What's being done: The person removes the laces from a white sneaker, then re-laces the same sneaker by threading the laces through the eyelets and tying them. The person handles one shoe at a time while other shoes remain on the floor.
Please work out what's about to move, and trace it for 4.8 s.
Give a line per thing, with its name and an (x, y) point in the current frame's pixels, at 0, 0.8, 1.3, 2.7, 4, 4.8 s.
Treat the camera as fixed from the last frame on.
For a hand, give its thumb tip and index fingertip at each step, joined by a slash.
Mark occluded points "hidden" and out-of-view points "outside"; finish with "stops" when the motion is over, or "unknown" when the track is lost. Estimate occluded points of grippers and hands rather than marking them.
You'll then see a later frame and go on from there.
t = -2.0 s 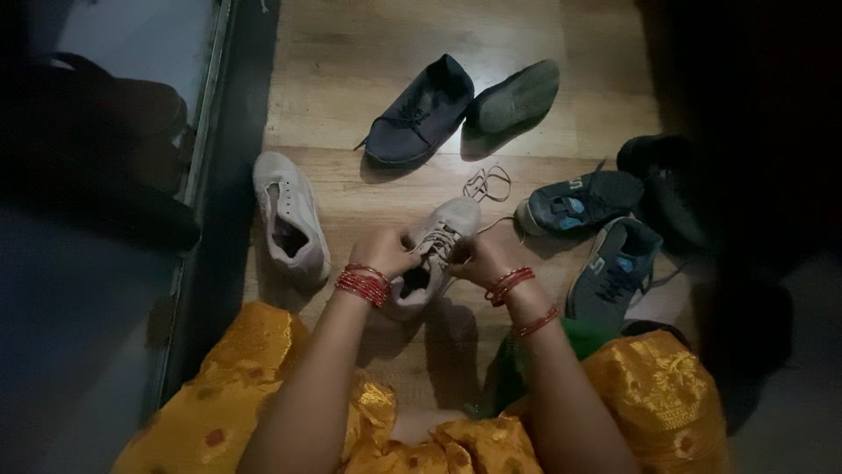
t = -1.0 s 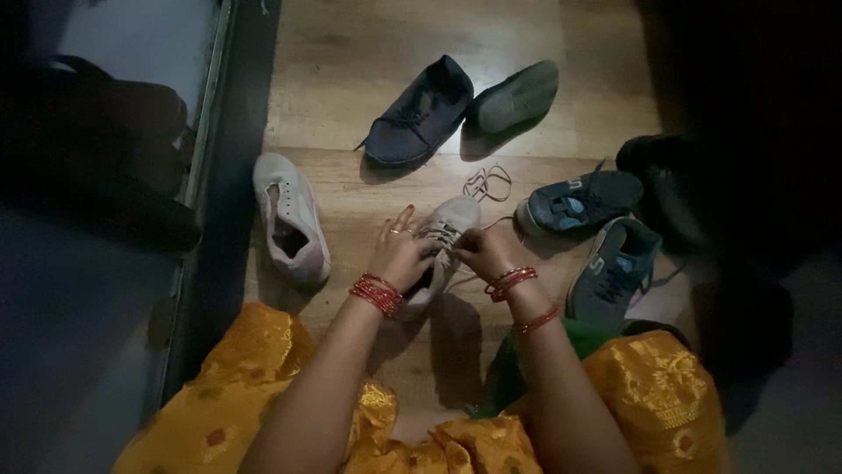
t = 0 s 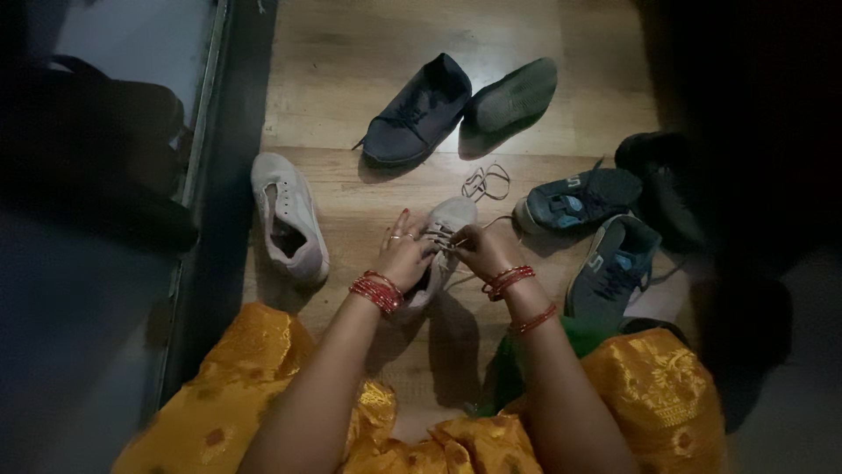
right hand: (457, 250)/(457, 242) (456, 253)/(454, 245) (453, 252)/(451, 243) (452, 255)/(452, 246) (445, 267)/(446, 257) (438, 279)/(451, 255)

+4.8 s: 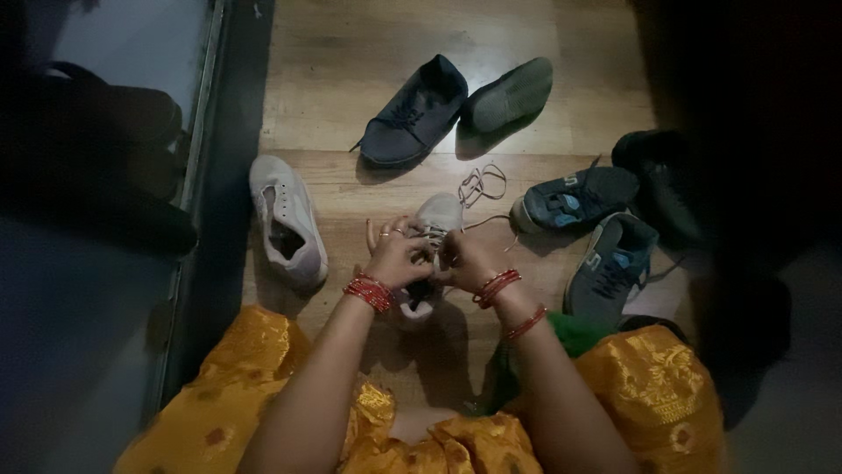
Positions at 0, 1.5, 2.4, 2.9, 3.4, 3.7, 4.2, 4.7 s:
white sneaker's shoelace: (434, 241) (413, 253) stops
left hand: (430, 272)/(428, 258) (414, 246)/(408, 237) (420, 246)/(414, 240) (419, 245)/(409, 241) (415, 242)/(409, 237) (418, 241)/(411, 235) (415, 232)/(408, 229) (408, 236)/(405, 236)
right hand: (436, 278)/(448, 255) (422, 250)/(428, 241) (429, 241)/(436, 238) (434, 247)/(442, 244) (437, 238)/(441, 247) (434, 251)/(436, 247) (431, 274)/(433, 273) (458, 214)/(455, 204)

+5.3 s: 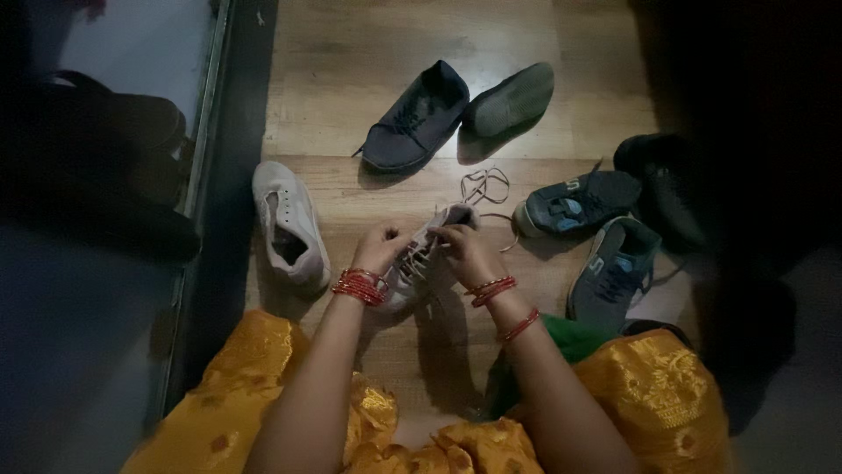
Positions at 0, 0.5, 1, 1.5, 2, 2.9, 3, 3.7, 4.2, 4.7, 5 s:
left hand: (411, 234)/(407, 241) (409, 246)/(404, 245) (402, 230)/(394, 233) (409, 238)/(402, 240) (398, 218)/(397, 222) (386, 211)/(386, 209) (394, 217)/(378, 200) (411, 236)/(412, 241) (406, 223)/(383, 183) (412, 271)/(409, 261) (442, 273)/(441, 281)

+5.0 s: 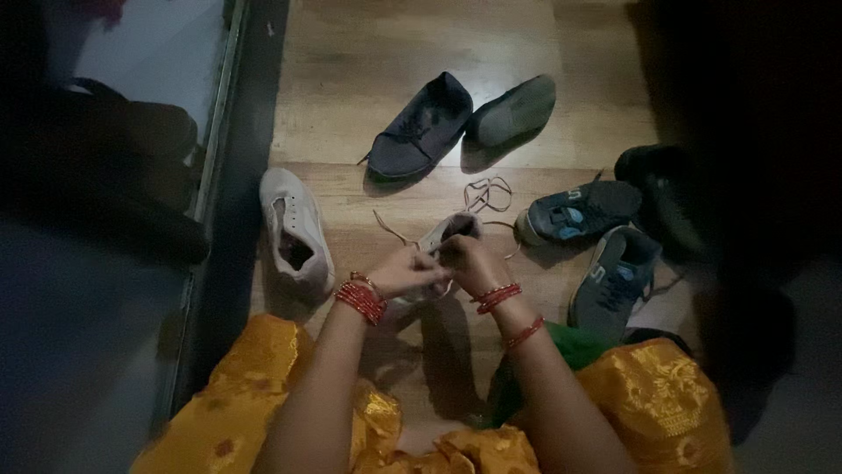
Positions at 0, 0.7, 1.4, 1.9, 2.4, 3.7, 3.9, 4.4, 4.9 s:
white sneaker's shoelace: (424, 275) (424, 275) (417, 275) (420, 272) (421, 273) (417, 263) (413, 261) (420, 267) (408, 258)
left hand: (444, 278)/(444, 286) (417, 265)/(417, 257) (415, 255)/(409, 251) (425, 268)/(430, 259) (425, 270)/(418, 259) (407, 228)/(406, 226) (388, 216)/(390, 210) (424, 254)/(421, 249) (385, 210)/(378, 209)

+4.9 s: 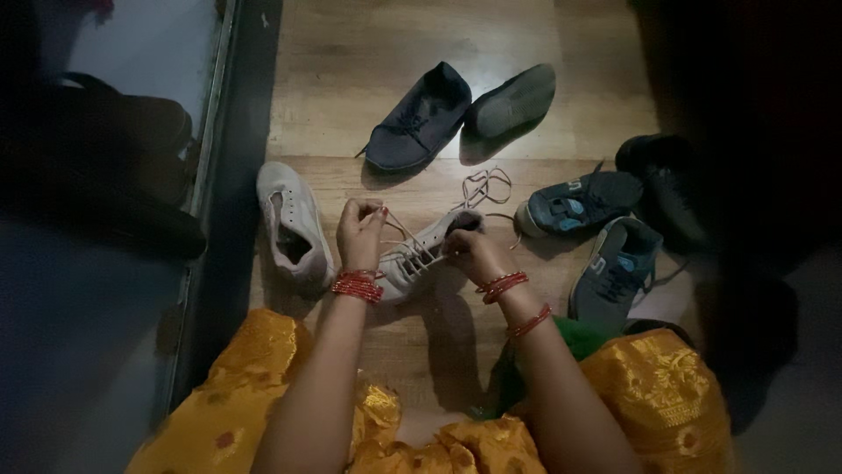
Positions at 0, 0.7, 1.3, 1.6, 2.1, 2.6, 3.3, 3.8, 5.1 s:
white sneaker's shoelace: (409, 254) (424, 263) (421, 254) (412, 273) (415, 276) (417, 265) (417, 256) stops
left hand: (385, 206)/(378, 205) (426, 252)/(424, 245) (418, 235)/(415, 230) (389, 216)/(385, 203) (418, 259)/(413, 256) (415, 283)/(421, 269) (413, 263)/(423, 252) (421, 275)/(420, 259) (406, 273)/(413, 263)

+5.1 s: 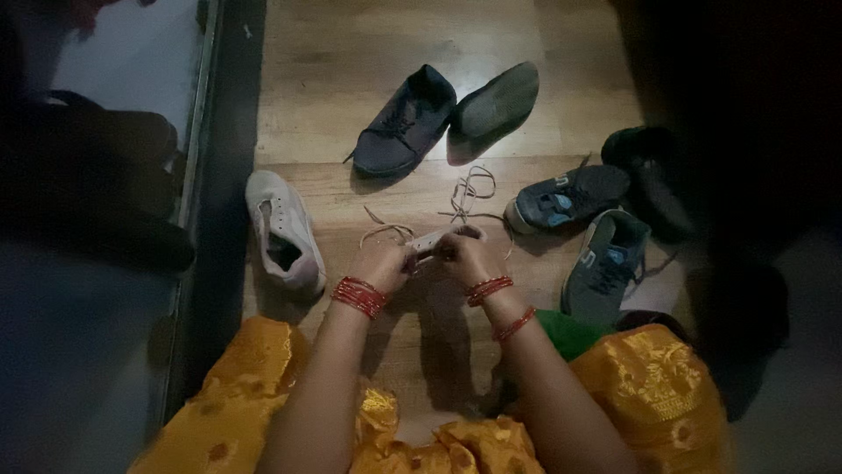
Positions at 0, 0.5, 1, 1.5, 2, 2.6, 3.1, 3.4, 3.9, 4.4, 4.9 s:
white sneaker: (424, 259) (425, 258) (423, 259) (418, 257) (415, 272) stops
white sneaker's shoelace: (410, 253) (411, 253) (415, 236) (415, 238) (420, 249) (420, 257) stops
loose white shoelace: (471, 191) (471, 191) (471, 191) (471, 191) (471, 191) (473, 197) (457, 226) (452, 208) (447, 179) (442, 210) (431, 232)
left hand: (399, 274)/(407, 264) (412, 263)/(416, 254) (394, 231)/(384, 221) (421, 259)/(393, 238) (414, 271)/(398, 240) (414, 272)/(398, 251) (431, 248)/(423, 216) (423, 232)/(427, 230) (302, 191)/(319, 198) (369, 199)/(368, 179) (425, 235)/(433, 227)
right hand: (442, 258)/(441, 248) (448, 258)/(444, 249) (437, 257)/(443, 245) (438, 243)/(440, 233) (435, 261)/(439, 254) (472, 244)/(477, 233) (456, 229)/(451, 218) (490, 210)/(485, 201) (598, 181)/(598, 168) (517, 189)/(517, 166) (442, 235)/(439, 215)

